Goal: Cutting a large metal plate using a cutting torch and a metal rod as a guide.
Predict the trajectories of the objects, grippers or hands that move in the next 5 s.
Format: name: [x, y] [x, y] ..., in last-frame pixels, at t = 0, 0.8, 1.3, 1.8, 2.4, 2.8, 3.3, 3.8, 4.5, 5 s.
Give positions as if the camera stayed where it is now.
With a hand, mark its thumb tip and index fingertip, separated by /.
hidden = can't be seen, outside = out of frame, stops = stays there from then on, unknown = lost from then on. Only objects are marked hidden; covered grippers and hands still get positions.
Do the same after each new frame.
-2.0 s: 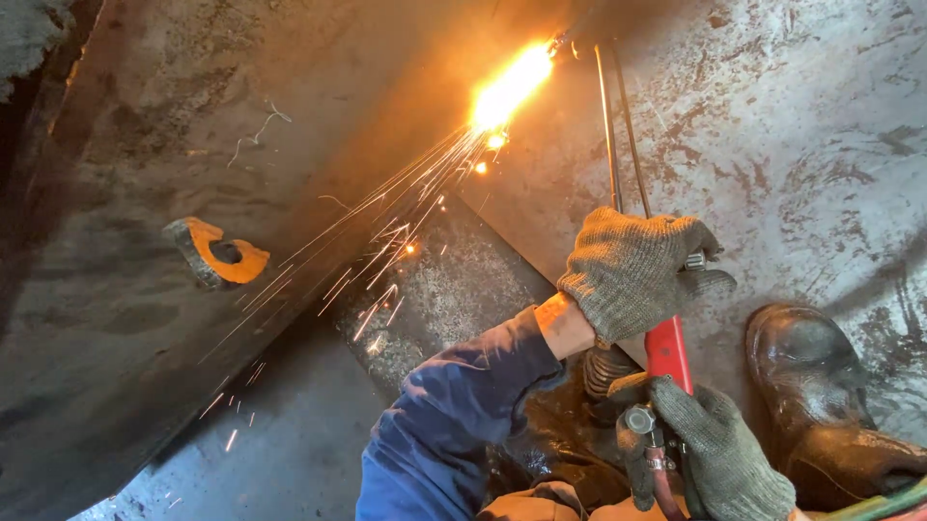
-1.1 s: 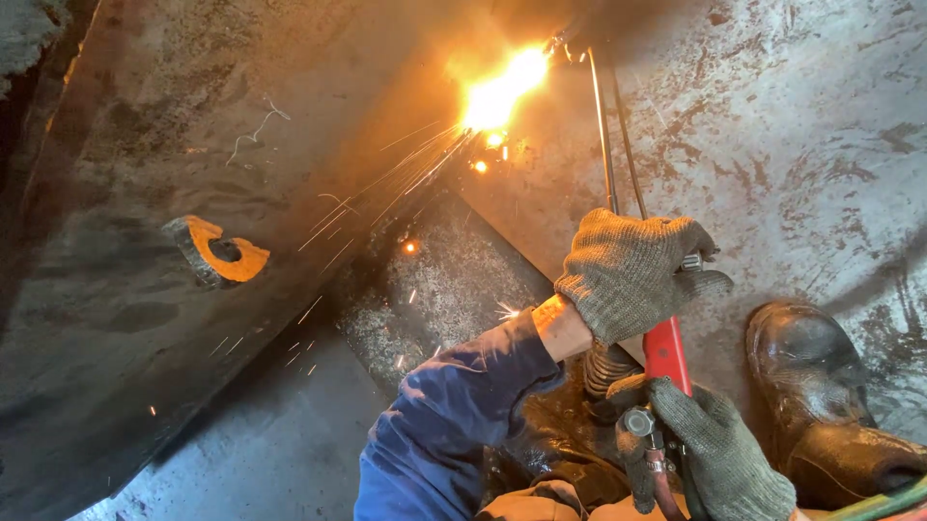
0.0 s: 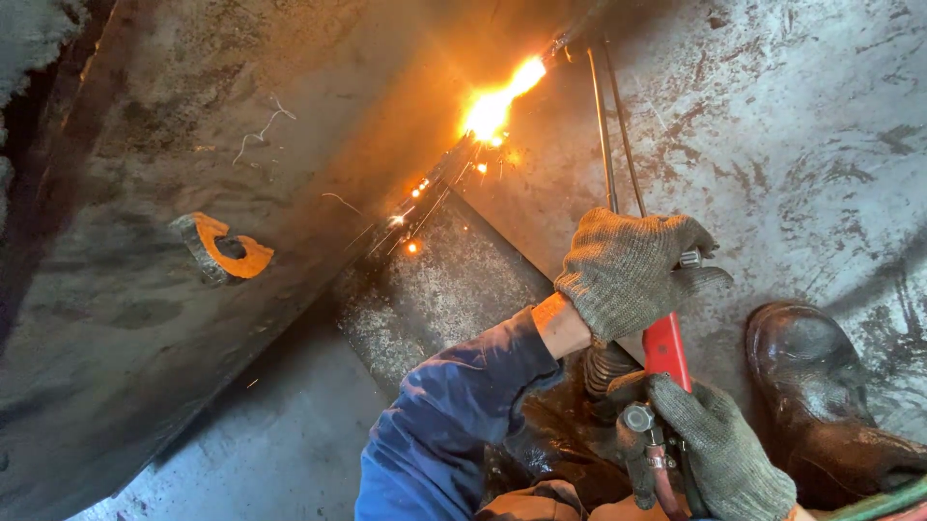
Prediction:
right hand: [660, 385]/[629, 396] [659, 392]/[646, 405] [655, 392]/[644, 411] [656, 396]/[650, 413] [657, 394]/[651, 412] [654, 389]/[642, 404] [653, 386]/[636, 403] [653, 390]/[641, 405] [653, 391]/[647, 409] [656, 395]/[641, 413]

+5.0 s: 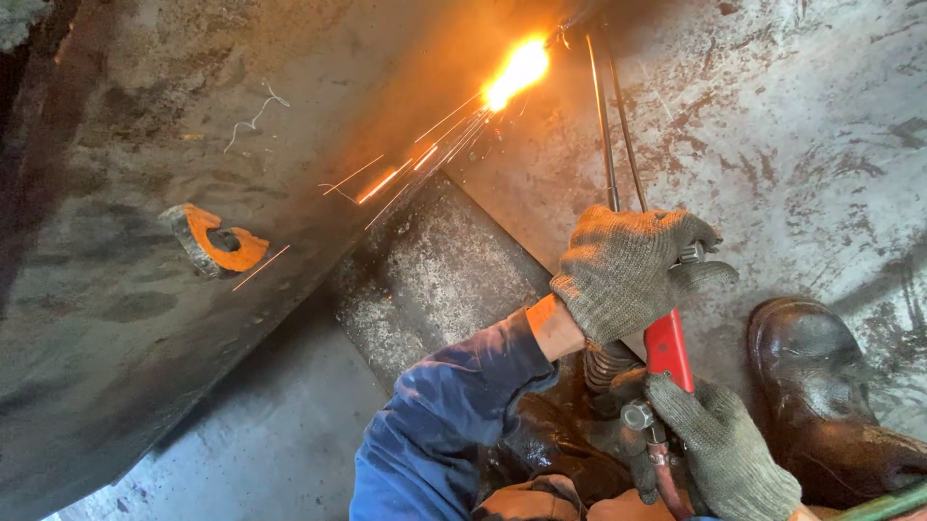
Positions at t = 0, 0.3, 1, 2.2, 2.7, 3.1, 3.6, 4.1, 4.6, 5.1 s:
left hand: [716, 279]/[706, 241] [716, 282]/[704, 244] [715, 283]/[699, 243] [717, 280]/[694, 243] [710, 279]/[690, 239] [709, 280]/[688, 240] [709, 283]/[687, 242] [708, 281]/[683, 242] stops
right hand: [656, 386]/[640, 404] [652, 386]/[642, 412] [653, 387]/[637, 402] [651, 383]/[631, 399] [649, 382]/[636, 410] [650, 382]/[630, 397] [647, 381]/[621, 396] [648, 389]/[631, 406] [644, 388]/[624, 398] [639, 385]/[615, 394]

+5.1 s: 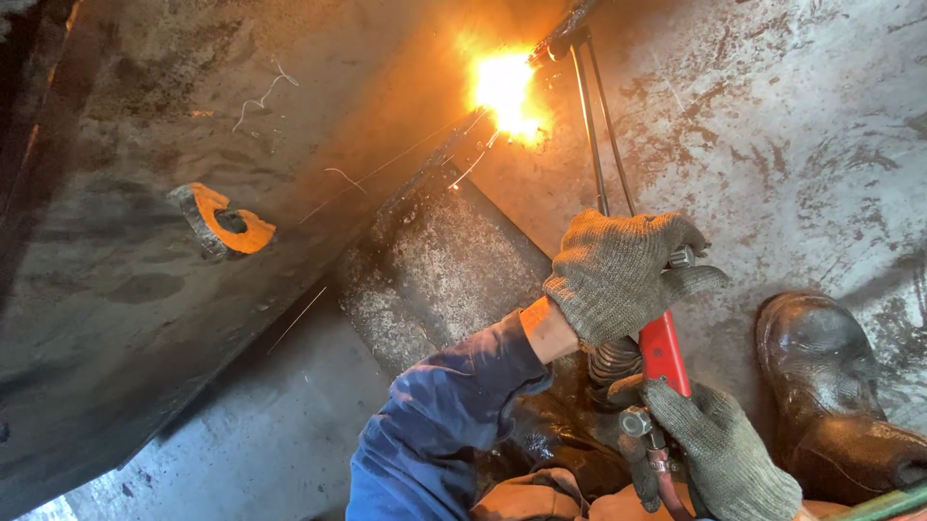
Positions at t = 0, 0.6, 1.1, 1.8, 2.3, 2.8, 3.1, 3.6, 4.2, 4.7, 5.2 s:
cutting torch with red handle: [659, 340] [658, 340] [655, 340] [657, 339] [652, 339] [646, 340] [644, 340] [641, 337] stops
left hand: [714, 284]/[692, 245] [700, 283]/[688, 245] [707, 285]/[686, 246] [711, 285]/[690, 244] [706, 287]/[684, 249] [695, 289]/[674, 251] [683, 288]/[675, 249] [677, 284]/[672, 254] [676, 288]/[671, 255] [681, 288]/[672, 253] [690, 291]/[672, 250]

